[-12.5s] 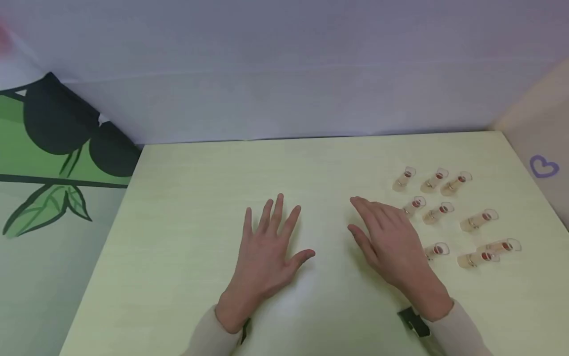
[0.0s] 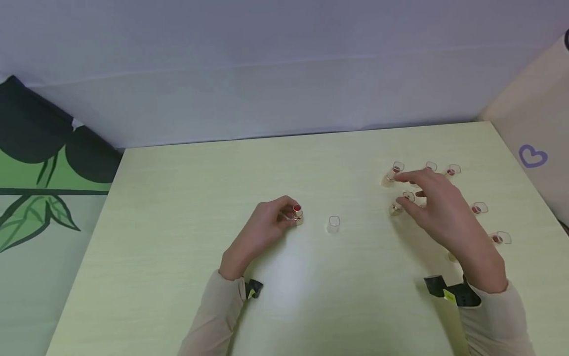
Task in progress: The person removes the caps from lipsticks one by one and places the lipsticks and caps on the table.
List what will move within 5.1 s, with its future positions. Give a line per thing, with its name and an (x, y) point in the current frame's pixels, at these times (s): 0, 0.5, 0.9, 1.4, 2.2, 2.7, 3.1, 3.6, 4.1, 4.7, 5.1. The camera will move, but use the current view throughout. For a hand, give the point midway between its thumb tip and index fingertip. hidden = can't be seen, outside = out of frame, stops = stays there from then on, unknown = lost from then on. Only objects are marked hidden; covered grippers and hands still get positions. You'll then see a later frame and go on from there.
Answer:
gold lipstick tube: (399, 205) (400, 203) (399, 204) (392, 202) (360, 191) (337, 204) (330, 209) (330, 209) (327, 210) (315, 204) (312, 200)
clear lipstick cap: (407, 198) (407, 198) (407, 198) (404, 196) (378, 188) (354, 201) (348, 207) (347, 208) (346, 208) (359, 200) (361, 195)
left hand: (291, 218) (289, 219) (288, 218) (272, 201) (291, 189) (322, 209) (323, 213) (323, 213) (319, 211) (310, 207) (306, 203)
right hand: (388, 189) (384, 198) (386, 201) (381, 196) (364, 188) (344, 204) (339, 208) (332, 212) (332, 212) (345, 203) (349, 198)

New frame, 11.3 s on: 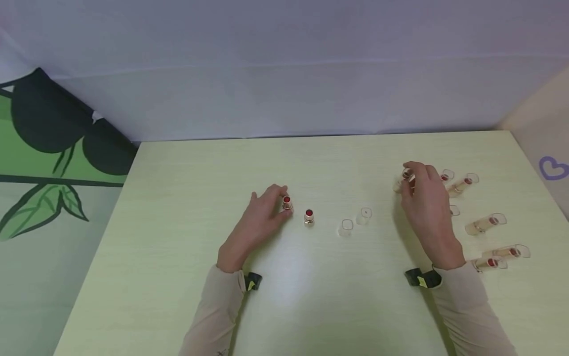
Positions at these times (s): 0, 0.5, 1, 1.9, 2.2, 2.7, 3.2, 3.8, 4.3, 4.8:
gold lipstick tube: (404, 180) (396, 177) (381, 177) (348, 194) (333, 205) (331, 208) stops
clear lipstick cap: (409, 174) (403, 170) (388, 171) (361, 190) (349, 204) (347, 207) (347, 206) (347, 202) stops
left hand: (282, 205) (282, 205) (278, 200) (324, 201) (328, 206) (325, 210) (324, 211) (325, 210) (324, 207) (321, 211)
right hand: (397, 174) (390, 170) (375, 172) (348, 188) (338, 204) (336, 207) (337, 206) (339, 202) (340, 195) (344, 197)

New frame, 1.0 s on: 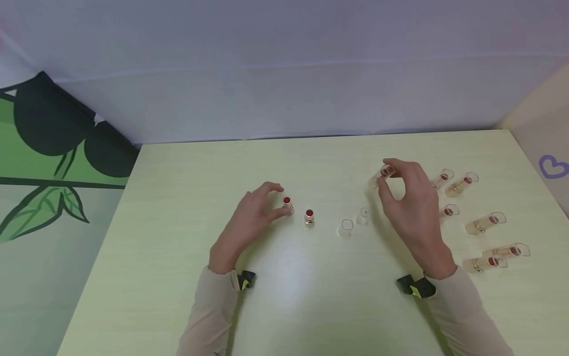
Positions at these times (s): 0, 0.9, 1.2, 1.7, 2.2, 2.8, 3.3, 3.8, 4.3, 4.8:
gold lipstick tube: (380, 177) (346, 194) (332, 205) stops
clear lipstick cap: (387, 171) (360, 189) (348, 204) (346, 207) (346, 206) (346, 201) stops
left hand: (278, 200) (324, 201) (327, 206) (325, 210) (324, 211) (324, 210) (323, 207) (320, 211) stops
right hand: (375, 171) (347, 188) (337, 203) (334, 207) (336, 206) (338, 202) (339, 195) (343, 197) stops

